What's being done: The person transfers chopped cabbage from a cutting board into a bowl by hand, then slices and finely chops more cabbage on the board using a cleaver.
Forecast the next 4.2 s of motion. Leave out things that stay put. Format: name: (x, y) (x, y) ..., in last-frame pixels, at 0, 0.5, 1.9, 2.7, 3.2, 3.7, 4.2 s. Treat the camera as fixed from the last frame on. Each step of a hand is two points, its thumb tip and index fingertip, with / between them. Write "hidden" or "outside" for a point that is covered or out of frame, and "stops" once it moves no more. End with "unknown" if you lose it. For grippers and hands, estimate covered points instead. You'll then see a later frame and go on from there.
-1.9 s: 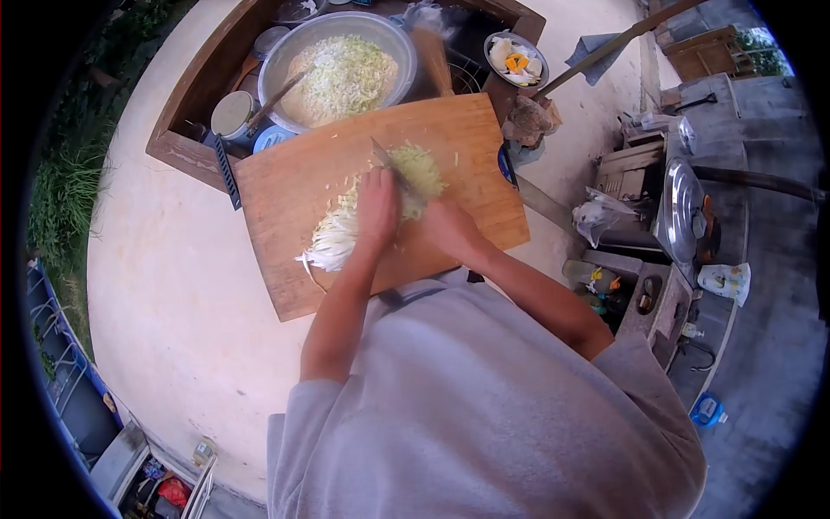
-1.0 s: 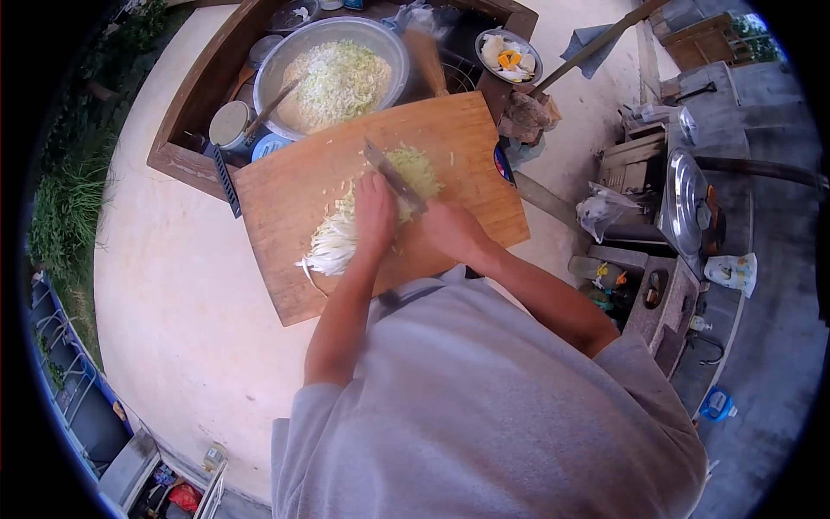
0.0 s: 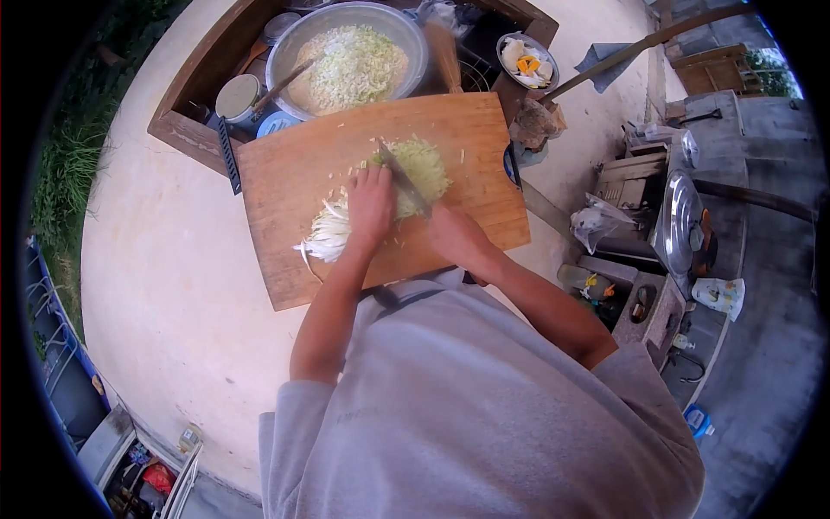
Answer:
steel cleaver: (402, 176) (403, 179) (381, 165) (380, 164) (376, 169) (376, 179) (373, 187)
left hand: (387, 187)/(388, 177) (387, 188)/(384, 180) (376, 197)/(380, 189) (372, 198)/(374, 187) (373, 198)/(375, 186) (370, 200)/(372, 190) (357, 199)/(359, 194)
right hand: (431, 223)/(437, 220) (429, 222)/(436, 219) (407, 221)/(415, 218) (403, 207)/(412, 207) (398, 215)/(407, 217) (398, 226)/(407, 227) (401, 234)/(409, 231)

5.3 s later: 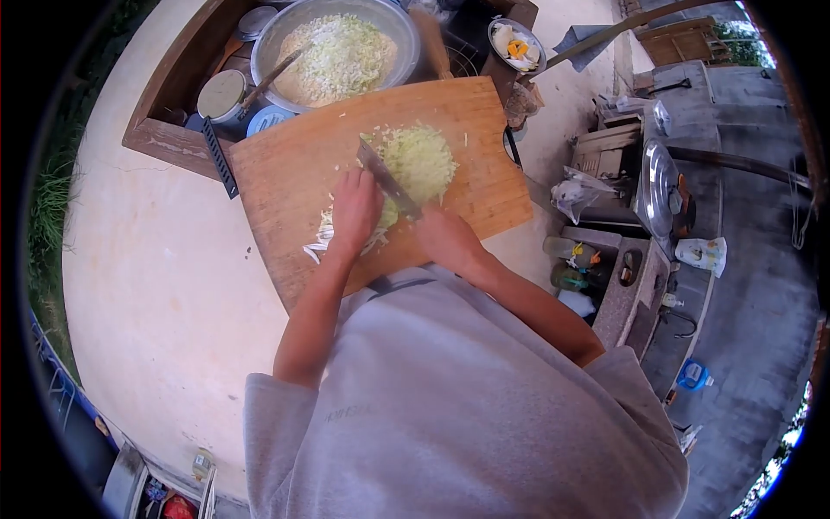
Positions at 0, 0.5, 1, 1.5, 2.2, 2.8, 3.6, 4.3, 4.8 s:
steel cleaver: (386, 179) (386, 180) (382, 175) (382, 168) (403, 152) (411, 148) (401, 165) (387, 165) (375, 154)
bunch of sliced cabbage strips: (353, 223) (354, 224) (354, 223) (363, 229) (373, 193) (378, 195) (371, 200) (359, 203) (359, 209)
left hand: (374, 190)/(371, 183) (373, 191)/(369, 183) (371, 192)/(370, 183) (373, 201)/(371, 192) (378, 216)/(373, 171) (378, 166)/(365, 142) (385, 183)/(381, 166) (387, 187)/(381, 178) (386, 188)/(380, 180)
right hand: (418, 224)/(427, 221) (418, 224)/(428, 222) (416, 218)/(423, 216) (410, 207)/(417, 205) (433, 192)/(441, 192) (438, 191)/(447, 192) (432, 209)/(440, 208) (420, 208)/(429, 201) (406, 199)/(414, 195)

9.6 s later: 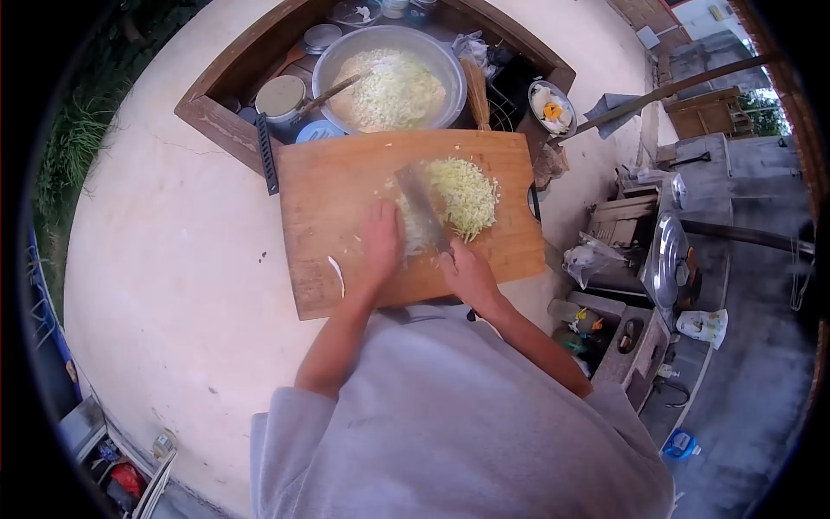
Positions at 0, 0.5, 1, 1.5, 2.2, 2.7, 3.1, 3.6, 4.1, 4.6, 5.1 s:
steel cleaver: (421, 206) (401, 196) (416, 215) (413, 203) (408, 203) (413, 221) (395, 204) (410, 226) (402, 213) (388, 205) (396, 224)
bunch of sliced cabbage strips: (402, 230) (402, 232) (402, 231) (399, 231) (397, 233) (393, 240) stops
left hand: (396, 215)/(396, 212) (400, 216)/(401, 212) (398, 218)/(398, 211) (396, 218)/(396, 211) (397, 214)/(394, 212) (391, 224)/(391, 218) (394, 229)/(396, 221) stops
right hand: (444, 253)/(451, 253) (427, 249)/(434, 248) (445, 259)/(451, 258) (435, 248)/(440, 248) (427, 248)/(432, 248) (439, 266)/(445, 266) (420, 255)/(426, 256) (437, 271)/(445, 270) (426, 258)/(433, 257) (415, 251)/(421, 251) (422, 267)/(429, 265)

